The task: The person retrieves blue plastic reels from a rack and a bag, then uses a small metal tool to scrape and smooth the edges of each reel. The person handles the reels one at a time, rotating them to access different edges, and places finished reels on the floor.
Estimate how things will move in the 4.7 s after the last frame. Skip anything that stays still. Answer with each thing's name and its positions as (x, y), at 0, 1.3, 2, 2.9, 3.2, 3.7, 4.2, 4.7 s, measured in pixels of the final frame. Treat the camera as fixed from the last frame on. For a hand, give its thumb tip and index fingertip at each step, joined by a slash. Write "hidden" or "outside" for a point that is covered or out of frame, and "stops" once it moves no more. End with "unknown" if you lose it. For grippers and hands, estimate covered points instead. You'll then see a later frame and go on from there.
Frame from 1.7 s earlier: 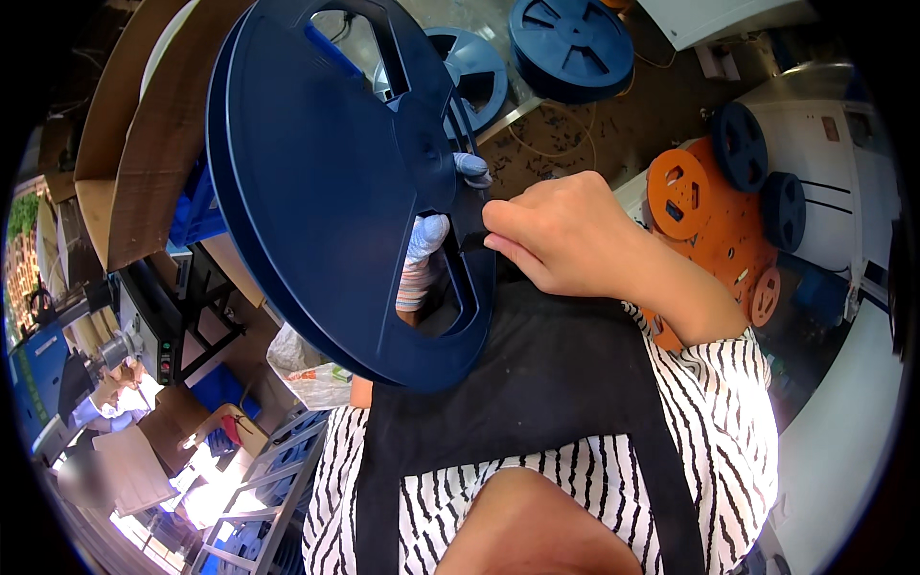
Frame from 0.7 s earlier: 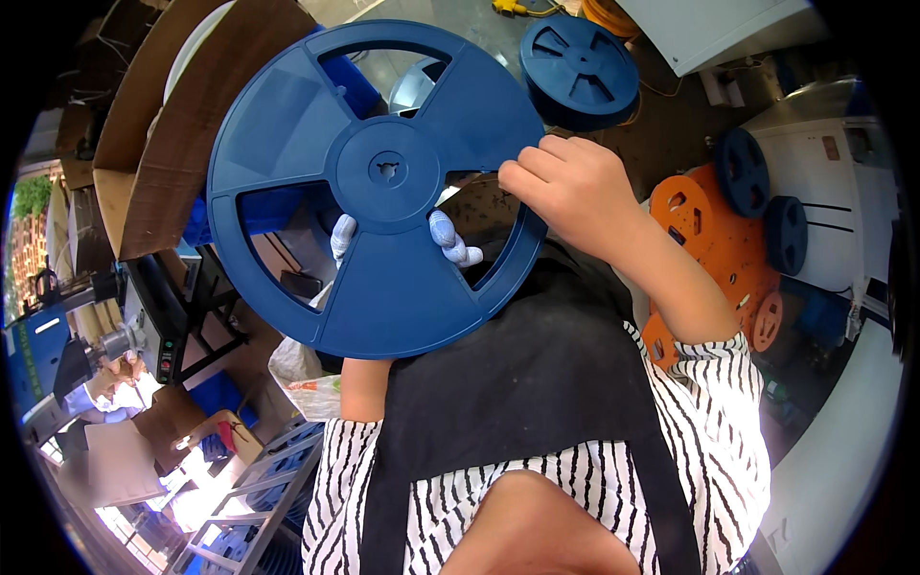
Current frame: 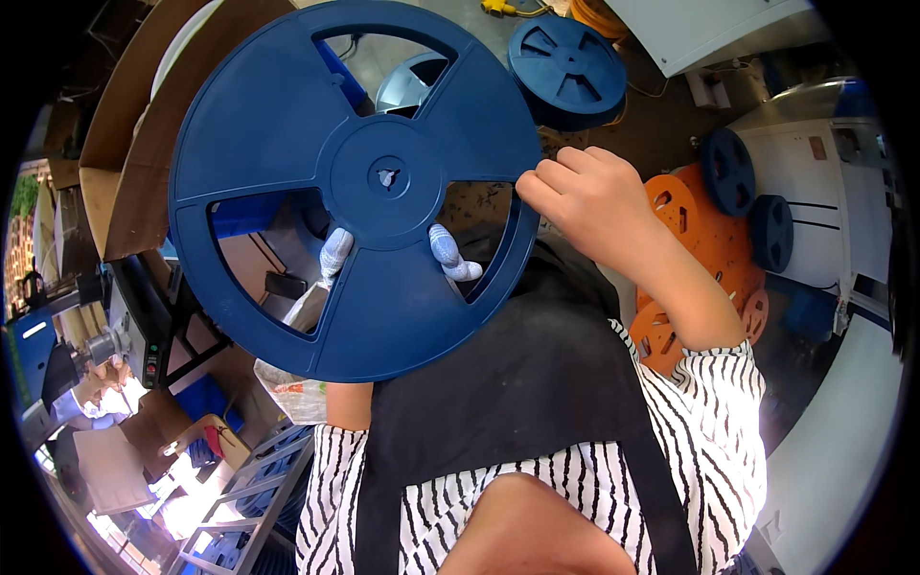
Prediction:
blue plastic reel: (374, 184) (337, 200) (292, 187) (336, 214) (334, 209) (335, 202) (335, 202) hidden
blue plastic reel: (414, 86) (414, 86) (414, 86) (414, 86) (372, 56) (396, 42) (429, 133) (384, 177)
small metal scraping knife: hidden (384, 230) (560, 147) (529, 133) (525, 132) (515, 145) (497, 169) (456, 224)
left hand: (353, 217)/(434, 197) (403, 195)/(392, 126) (328, 221)/(376, 158) (356, 235)/(315, 231) (355, 224)/(317, 222) (430, 144)/(390, 131) (423, 161)/(419, 117) (433, 197)/(434, 143)
right hand: (545, 190)/(540, 186) (393, 227)/(426, 246) (562, 113)/(549, 139) (519, 139)/(530, 141) (506, 132)/(514, 135) (513, 126)/(522, 125) (517, 174)/(517, 175) (474, 231)/(490, 218)

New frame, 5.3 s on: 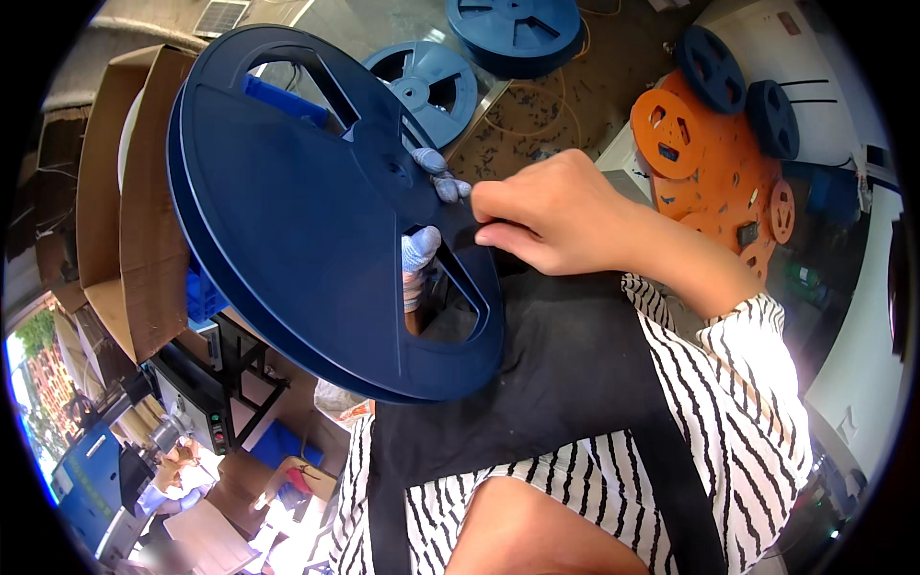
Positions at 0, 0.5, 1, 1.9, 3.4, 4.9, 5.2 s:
blue plastic reel: (352, 204) (303, 179) (317, 217) (273, 225) (265, 242) (324, 232) (324, 232)
blue plastic reel: (421, 93) (421, 93) (421, 93) (421, 93) (421, 93) (411, 89) (386, 118)
small metal scraping knife: (469, 234) (508, 146) (423, 185) (408, 112) (563, 101) hidden (565, 182)
left hand: (429, 225)/(414, 158) (306, 223)/(368, 149) (294, 277)/(354, 217) (334, 259)/(360, 164) (279, 287)/(295, 204) (408, 138)/(366, 141) (415, 125)/(386, 108)
right hand: (489, 240)/(502, 221) (514, 175)/(523, 165) (463, 169)/(459, 172) (425, 118)/(438, 114) (553, 59)/(540, 76) (485, 98)/(497, 93) (536, 201)/(528, 179)

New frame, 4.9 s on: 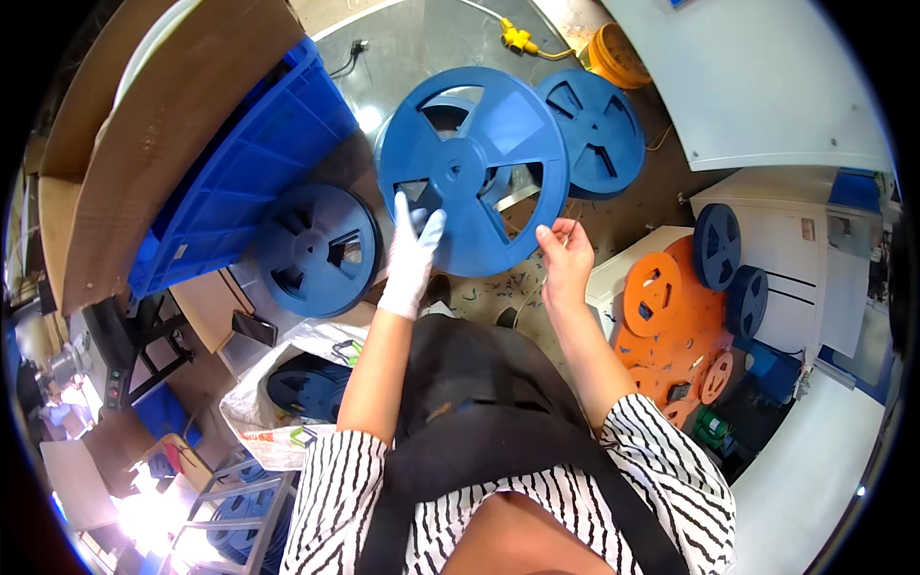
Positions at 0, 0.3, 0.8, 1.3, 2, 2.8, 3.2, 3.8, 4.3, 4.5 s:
blue plastic reel: (469, 171) (449, 218) (425, 351) (422, 380) (416, 376) (392, 357) (403, 357) (407, 364) (372, 335) (381, 348)
small metal scraping knife: hidden (592, 384) (509, 392) (506, 429) (498, 429) (572, 394) (515, 363) (523, 360) (530, 358) (471, 404)
left hand: (439, 219)/(391, 194) (478, 246)/(450, 199) (490, 404)/(481, 308) (492, 438)/(482, 333) (492, 429)/(481, 334) (373, 412)/(472, 343) (343, 397)/(471, 385) (359, 415)/(484, 395) (486, 381)/(449, 265) (478, 371)/(436, 261)
right hand: (538, 227)/(549, 227) (562, 391)/(563, 367) (525, 391)/(545, 385) (520, 431)/(542, 428) (511, 436)/(534, 429) (576, 395)/(585, 392) (555, 359)/(553, 366) (574, 372)/(581, 377) (542, 360)/(536, 367) (484, 405)/(499, 407)

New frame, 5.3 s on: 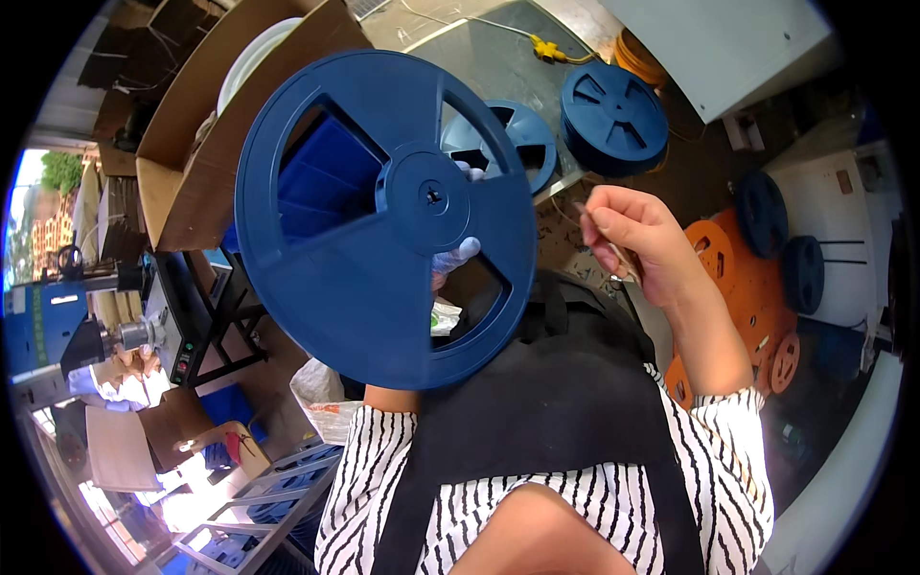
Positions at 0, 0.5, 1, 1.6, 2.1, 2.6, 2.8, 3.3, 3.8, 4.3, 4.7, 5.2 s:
blue plastic reel: (402, 213) (357, 227) (369, 238) (389, 234) (381, 231) stops
blue plastic reel: (510, 144) (510, 144) (510, 144) (495, 148) (497, 132) (475, 178) (469, 189) (449, 203) (450, 220) (444, 230) (431, 216) (437, 210)
small metal scraping knife: (609, 243) (646, 213) (594, 213) (565, 189) (590, 197) (543, 225) (536, 229) (531, 249) (525, 269) (519, 290) (549, 274) (535, 215)
left hand: (472, 242)/(452, 163) (393, 273)/(429, 192) (408, 249)/(392, 233) (402, 254)/(368, 244) (514, 161)/(457, 144) (527, 213)/(513, 171) (527, 230)/(510, 179) (522, 246)/(507, 189) (513, 261)/(500, 198) (512, 267)/(501, 200) (461, 255)/(490, 200) (399, 230)/(501, 222)
right hand: (593, 207)/(594, 232) (650, 172)/(638, 187) (599, 181)/(591, 189) (552, 178)/(564, 179) (561, 206)/(569, 193) (557, 229)/(571, 233) (544, 240)/(570, 247) (556, 306)/(578, 310) (544, 303)/(569, 300) (535, 300)/(564, 295) (559, 278)/(577, 290) (569, 218)/(566, 213)

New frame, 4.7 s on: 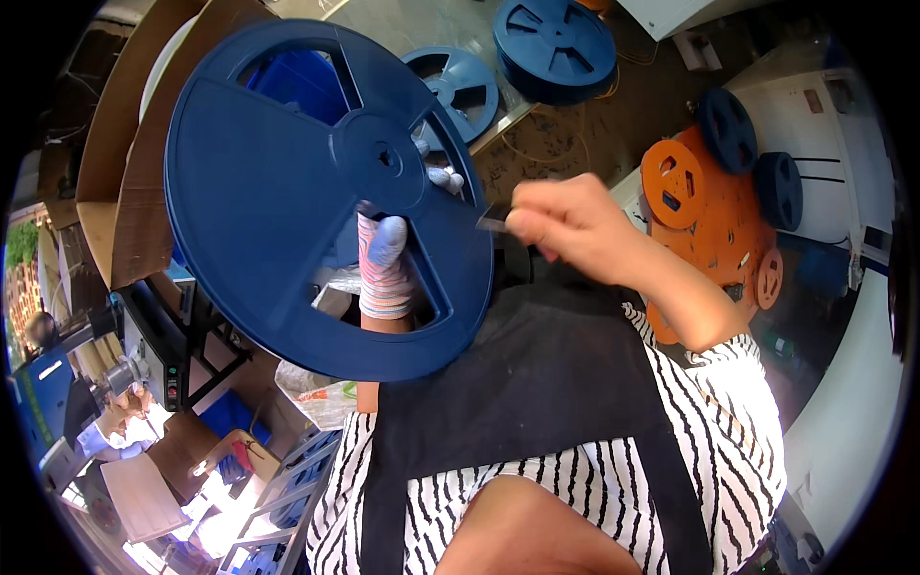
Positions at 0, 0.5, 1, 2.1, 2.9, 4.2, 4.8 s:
blue plastic reel: (348, 187) (353, 179) (367, 182) (380, 170) (395, 176) (327, 211) (335, 209)
blue plastic reel: (453, 95) (453, 95) (453, 95) (453, 95) (453, 95) (453, 95) (431, 98)
small metal scraping knife: (494, 223) (467, 159) hidden (426, 179) (459, 222) (529, 153) (511, 128)
left hand: (386, 224)/(415, 153) (314, 212)/(428, 174) (322, 225)/(431, 179) (406, 162)/(385, 114) (427, 186)/(376, 116) (348, 227)/(305, 213) (352, 227)/(314, 219)
right hand: (506, 225)/(530, 235) (508, 155)/(503, 150) (534, 164)/(523, 160) (439, 179)/(478, 191) (470, 219)/(511, 233) (520, 137)/(523, 137) (491, 127)/(502, 127)

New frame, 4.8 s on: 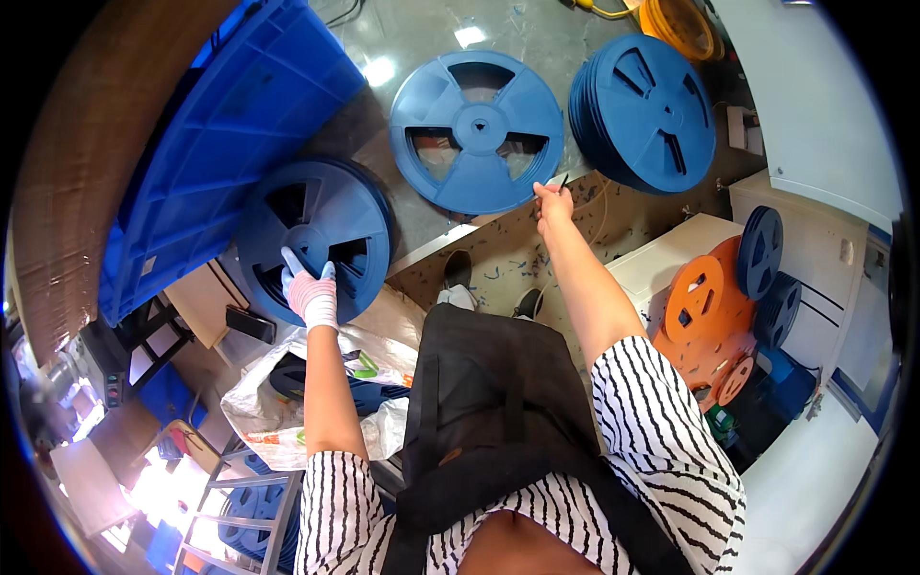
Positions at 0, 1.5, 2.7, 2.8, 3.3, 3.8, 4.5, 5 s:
blue plastic reel: (310, 241) (350, 561) stops
blue plastic reel: (477, 131) (521, 519) (486, 526) (490, 525) (475, 513) (490, 551) outside (544, 470)
small metal scraping knife: (555, 191) (565, 498) (575, 536) (576, 539) (699, 481) (600, 478) (660, 521) (588, 560)
left hand: (329, 266)/(282, 246) (552, 547)/(574, 404) (547, 553)/(581, 427) (538, 552)/(593, 430) (396, 574)/(562, 521) outside/(574, 551) outside/(553, 508) (538, 461)/(527, 336)
right hand: (532, 181)/(544, 184) (587, 496)/(602, 486) (563, 533)/(578, 522) (594, 537)/(602, 529) (695, 487)/(709, 482) (647, 466)/(641, 480) (671, 526)/(684, 509) (594, 566)/(601, 549)

